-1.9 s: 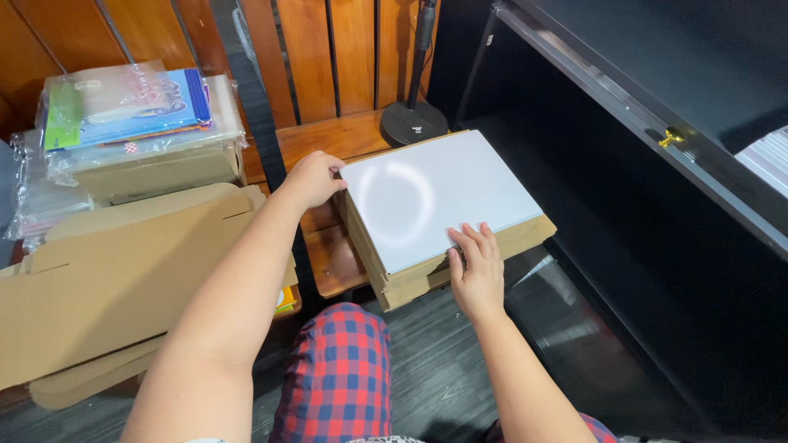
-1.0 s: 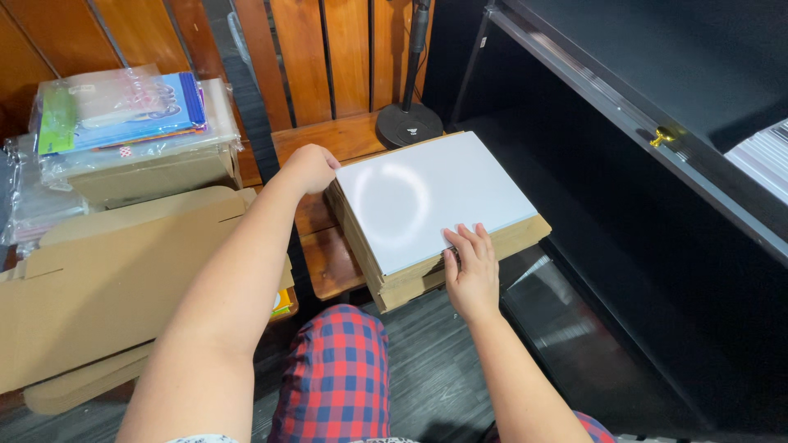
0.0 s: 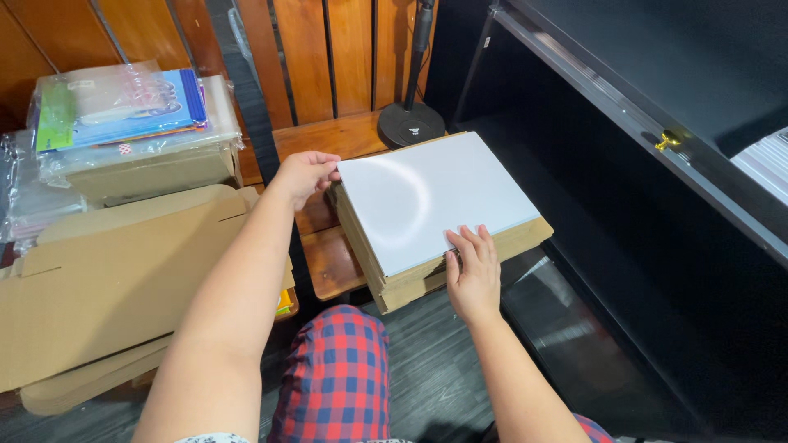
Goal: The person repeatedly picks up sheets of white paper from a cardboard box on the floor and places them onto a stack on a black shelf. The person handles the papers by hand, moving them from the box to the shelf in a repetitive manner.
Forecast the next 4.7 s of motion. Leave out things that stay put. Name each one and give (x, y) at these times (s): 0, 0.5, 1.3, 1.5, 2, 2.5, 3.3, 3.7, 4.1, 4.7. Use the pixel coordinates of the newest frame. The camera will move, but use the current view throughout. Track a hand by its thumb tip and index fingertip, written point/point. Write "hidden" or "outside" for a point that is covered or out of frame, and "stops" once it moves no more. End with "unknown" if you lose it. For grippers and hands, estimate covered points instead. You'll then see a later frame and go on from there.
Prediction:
left hand: (333, 166)/(337, 160) (337, 156)/(337, 149) (349, 159)/(342, 151) (355, 166)/(358, 160) (387, 234)/(389, 239) (393, 243)/(389, 247) (381, 233)/(376, 233) (361, 211)/(341, 196) (364, 228)/(354, 213) (381, 232)/(368, 214)
right hand: (447, 254)/(448, 236) (447, 253)/(447, 235) (446, 254)/(448, 236) (447, 253)/(448, 235) (412, 267)/(409, 274) (394, 253)/(385, 267) (401, 270)/(400, 288) (429, 301)/(433, 318) (459, 296)/(452, 304) (492, 249)/(491, 256)

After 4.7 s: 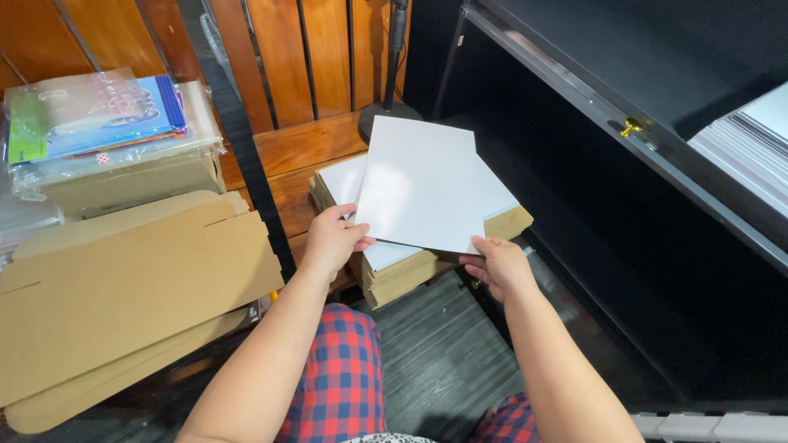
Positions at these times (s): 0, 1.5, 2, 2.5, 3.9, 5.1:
white paper sheet: (421, 181) (466, 115) (667, 65) outside outside outside
left hand: (365, 226)/(351, 210) (386, 175)/(379, 139) (557, 104)/(548, 71) (760, 91)/(744, 77) (768, 111)/(745, 100) (763, 107)/(749, 103)
right hand: (474, 237)/(473, 243) (538, 199)/(545, 173) (743, 179)/(762, 142) outside outside outside

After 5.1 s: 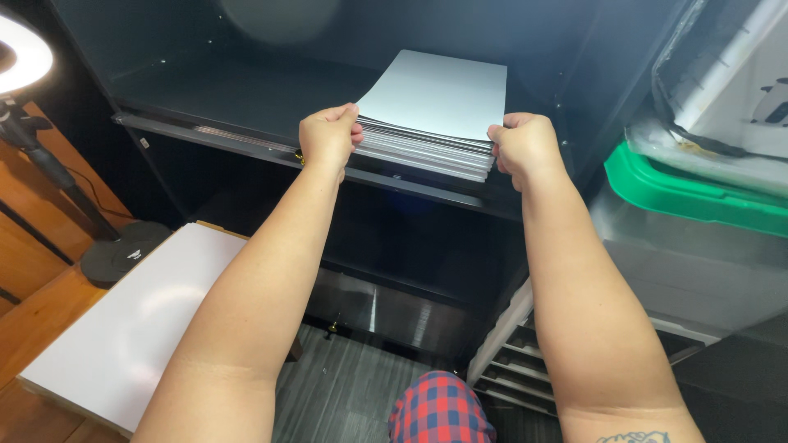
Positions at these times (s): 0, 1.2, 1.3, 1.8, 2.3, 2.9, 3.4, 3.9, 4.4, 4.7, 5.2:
left hand: (354, 109)/(351, 108) (356, 162)/(355, 117) (358, 167)/(355, 117) (285, 269)/(269, 228) (111, 416)/(90, 403) (109, 416)/(95, 405) (100, 419)/(94, 408) (97, 397)/(65, 381) (77, 382)/(26, 363) (90, 379)/(46, 364) (33, 367)/(31, 364)
right hand: (492, 135)/(504, 128) (482, 170)/(488, 143) (481, 174)/(489, 143) (476, 177)/(493, 143) (284, 263)/(277, 250) (212, 359)/(201, 332) (212, 360)/(203, 332) stops

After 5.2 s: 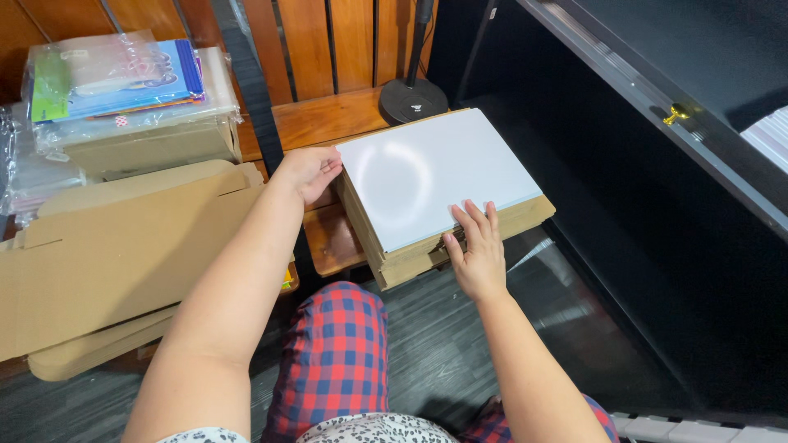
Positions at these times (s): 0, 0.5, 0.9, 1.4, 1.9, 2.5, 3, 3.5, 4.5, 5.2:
white paper sheet: (437, 177) (439, 176) (439, 176) (437, 178) (434, 180) (430, 175) (434, 176) (433, 175) (463, 178) (477, 170)
left hand: (341, 152)/(337, 149) (341, 145)/(335, 148) (343, 146)/(334, 148) (349, 166)/(343, 165) (363, 210)/(366, 207) (366, 216)/(372, 213) (366, 218)/(368, 213) (365, 215)/(370, 211) (384, 200)/(375, 190) (415, 210)/(405, 193)
right hand: (444, 235)/(454, 208) (445, 235)/(454, 208) (444, 235)/(454, 209) (444, 236)/(454, 209) (428, 237)/(427, 245) (394, 232)/(375, 248) (393, 233)/(377, 251) (397, 240)/(388, 258) (494, 253)/(487, 257) (532, 230)/(525, 233)

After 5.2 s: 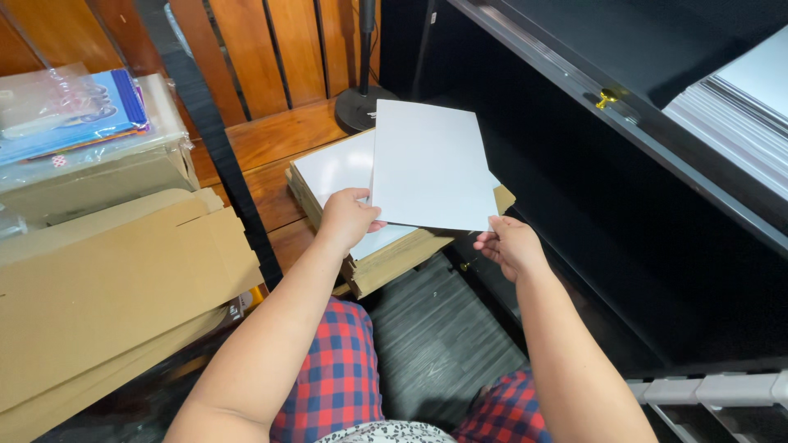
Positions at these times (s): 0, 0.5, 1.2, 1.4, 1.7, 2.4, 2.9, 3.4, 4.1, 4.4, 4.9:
white paper sheet: (431, 165) (440, 160) (438, 125) (448, 103) (537, 53) outside outside outside outside outside outside
left hand: (377, 210)/(366, 196) (382, 207)/(370, 191) (356, 182)/(350, 147) (350, 170)/(345, 129) (398, 138)/(395, 78) (660, 72)/(657, 38) (753, 68)/(744, 42) (768, 77)/(760, 57) (751, 77)/(742, 64) (732, 71)/(725, 60) (724, 76)/(715, 65)
right hand: (492, 217)/(487, 220) (489, 213)/(492, 208) (485, 192)/(492, 176) (500, 178)/(507, 157) (574, 150)/(581, 123) outside outside outside outside outside outside

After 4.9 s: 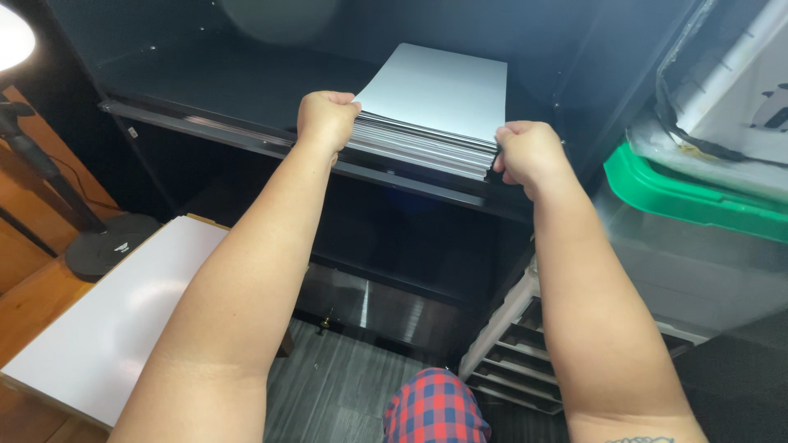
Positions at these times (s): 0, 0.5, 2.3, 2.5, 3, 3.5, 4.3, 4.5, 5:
white paper sheet: (441, 91) (439, 92) (189, 193) (189, 193) hidden hidden hidden hidden hidden
white paper sheet: (123, 310) (123, 310) (123, 310) (123, 310) (123, 310) (123, 310) (131, 317) (134, 315) (144, 313)
left hand: (354, 107)/(348, 100) (351, 112)/(351, 104) (152, 405)/(138, 388) (157, 409)/(141, 387) (102, 389)/(81, 373) (69, 375)/(9, 355) (73, 375)/(7, 354) (73, 373)/(7, 353) (57, 348)/(4, 351)
right hand: (500, 134)/(505, 133) (505, 143)/(505, 133) outside outside (186, 365)/(187, 341) (191, 351)/(191, 326) stops

